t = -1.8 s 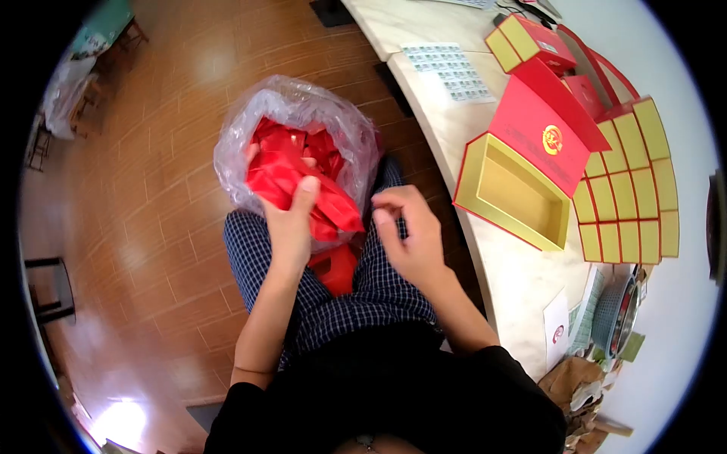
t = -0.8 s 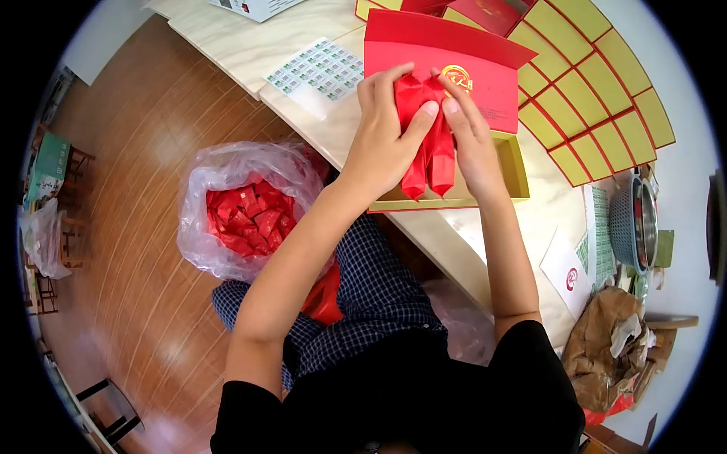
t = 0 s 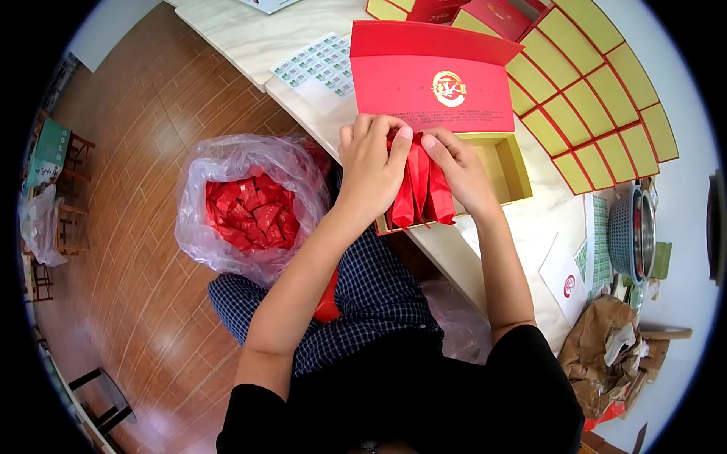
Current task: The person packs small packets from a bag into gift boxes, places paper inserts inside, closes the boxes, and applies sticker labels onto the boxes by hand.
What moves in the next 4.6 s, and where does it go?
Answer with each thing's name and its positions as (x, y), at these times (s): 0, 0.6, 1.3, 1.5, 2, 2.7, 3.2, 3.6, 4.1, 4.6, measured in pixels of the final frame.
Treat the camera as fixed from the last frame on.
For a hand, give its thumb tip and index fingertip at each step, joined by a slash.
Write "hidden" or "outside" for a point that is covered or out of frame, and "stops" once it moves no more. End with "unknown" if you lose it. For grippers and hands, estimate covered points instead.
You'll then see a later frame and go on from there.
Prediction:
open red and gold gift box: (443, 142) (443, 142) (436, 125) stops
bunch of red packets: (418, 182) (409, 184) (390, 158) hidden hidden hidden hidden (392, 160) stops
bunch of red packets: hidden hidden hidden hidden hidden hidden (268, 193) (251, 214) (263, 225) (249, 259)
left hand: (407, 134)/(397, 136) (389, 145)/(376, 105) (363, 198)/(350, 160) (253, 206)/(258, 196) (213, 212)/(216, 206) (198, 210)/(203, 204) (202, 211)/(208, 206) (254, 224)/(230, 212) (224, 262)/(222, 254) (222, 272)/(223, 270)
right hand: (422, 138)/(417, 143) (419, 147)/(431, 138) (397, 137)/(415, 120) (318, 177)/(320, 155) (236, 213)/(230, 200) (229, 189)/(225, 179) (267, 205)/(269, 197) (265, 230)/(263, 215) (271, 229)/(264, 221) (267, 255)/(259, 233)

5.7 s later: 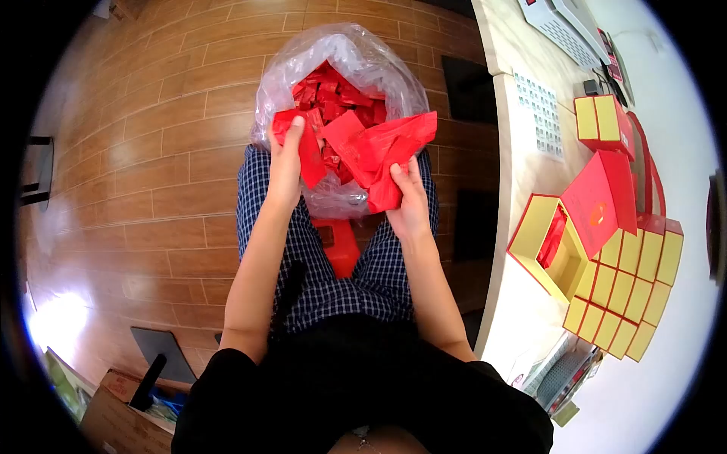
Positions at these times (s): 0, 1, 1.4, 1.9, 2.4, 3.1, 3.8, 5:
bunch of red packets: (369, 150) (346, 204) (366, 181) (346, 198) (347, 185) (369, 198) (357, 205) (360, 272)
left hand: (305, 122)/(301, 117) (354, 169)/(357, 161) (328, 163)/(339, 160) (331, 174)/(350, 177) (335, 183)/(349, 172) (363, 204)/(352, 168) (362, 192)/(356, 176) (362, 258)/(340, 222)
right hand: (396, 165)/(394, 142) (355, 204)/(350, 196) (385, 186)/(382, 179) (377, 210)/(357, 186) (380, 210)/(373, 185) (394, 182)/(391, 166) (367, 242)/(370, 234) (366, 250)/(358, 230)

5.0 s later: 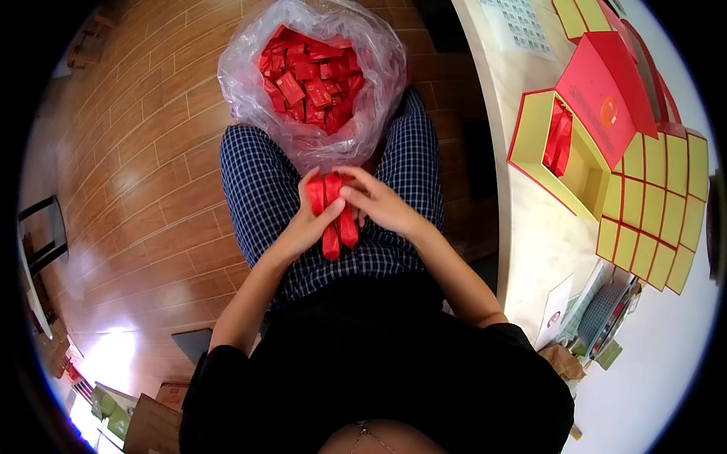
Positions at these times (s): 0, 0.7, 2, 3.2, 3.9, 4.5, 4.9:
bunch of red packets: (332, 213) (614, 191) (561, 174) (573, 151) stops
left hand: (341, 200)/(316, 169) (631, 208)/(625, 146) (585, 140)/(592, 126) (354, 84)/(356, 74) (247, 51)/(257, 51) (275, 44)/(282, 50) (266, 41)/(278, 45)
right hand: (342, 190)/(335, 173) (642, 185)/(633, 158) (581, 153)/(590, 150) (444, 52)/(446, 40) (314, 72)/(299, 52) (287, 66)/(286, 73) (307, 50)/(305, 52)

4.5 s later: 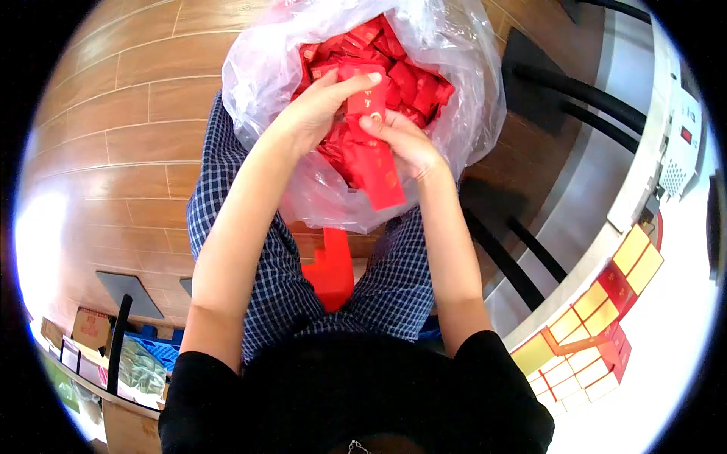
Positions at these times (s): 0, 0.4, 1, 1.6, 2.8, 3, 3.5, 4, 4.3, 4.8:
bunch of red packets: (373, 131) (373, 123) (363, 86) (321, 79) (328, 76) (316, 77) (354, 84) (411, 274) (472, 393) (546, 391)
left hand: (371, 73)/(367, 71) (358, 52)/(366, 59) (387, 75)/(347, 49) (327, 49)/(312, 53) (343, 52)/(314, 55) (325, 46)/(299, 53) (376, 62)/(357, 59) (439, 302)/(431, 237) (480, 406)/(510, 378) (552, 400)/(573, 381)
right hand: (363, 118)/(351, 114) (421, 154)/(407, 121) (386, 103)/(366, 111) (373, 108)/(387, 106) (371, 87)/(379, 61) (360, 87)/(362, 62) (420, 108)/(410, 102) (442, 277)/(438, 260) (494, 400)/(518, 380) (561, 396)/(571, 380)

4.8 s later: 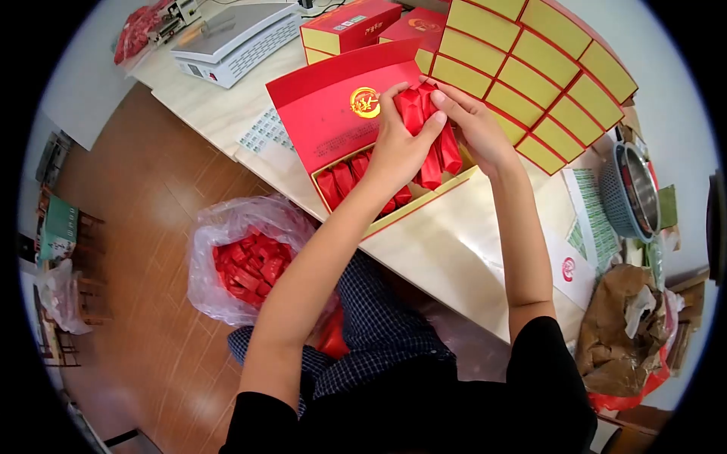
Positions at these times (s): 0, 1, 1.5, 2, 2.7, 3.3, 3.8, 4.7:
open red and gold gift box: (369, 148) (369, 148) (369, 148) (378, 154) (349, 163) stops
bunch of red packets: (429, 134) (419, 172) (413, 161) (402, 176) (390, 167) stops
left hand: (439, 115)/(403, 89) (407, 144)/(396, 131) (429, 213)/(422, 166) (350, 199)/(311, 172) (238, 253)/(235, 243) (203, 276)/(202, 271) (198, 277)/(199, 273) (227, 269)/(238, 268)
right hand: (434, 95)/(422, 85) (412, 141)/(422, 133) (427, 130)/(429, 141) (393, 143)/(412, 150) (323, 162)/(334, 145) (232, 264)/(233, 267) (234, 281)/(237, 277) (251, 263)/(255, 255)

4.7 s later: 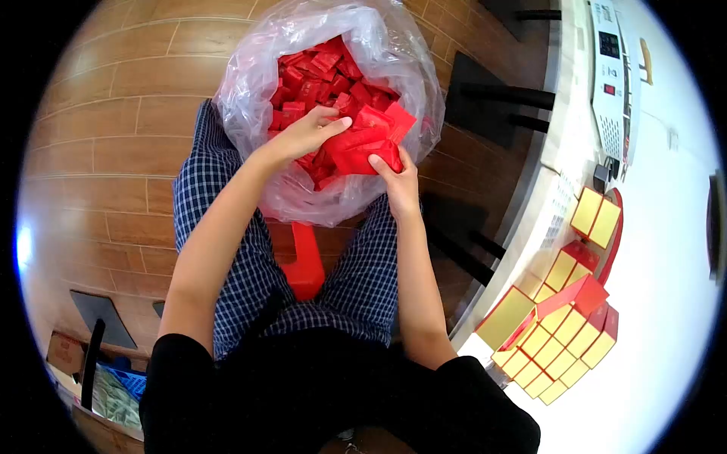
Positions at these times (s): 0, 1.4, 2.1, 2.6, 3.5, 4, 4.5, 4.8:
bunch of red packets: (369, 141) (324, 166) (320, 178) (309, 147) (336, 170) (374, 337) (474, 391) (537, 375)
left hand: (349, 120)/(337, 113) (327, 147)/(319, 113) (317, 157)/(338, 159) (312, 130)/(295, 132) (354, 169)/(323, 143) (381, 338)/(383, 284) (469, 400)/(502, 367) (534, 387)/(560, 362)
right hand: (372, 157)/(378, 148) (351, 190)/(342, 181) (344, 196)/(337, 159) (334, 119)/(352, 106) (355, 187)/(356, 178) (387, 332)/(408, 316) (489, 389)/(496, 369) (545, 382)/(552, 365)

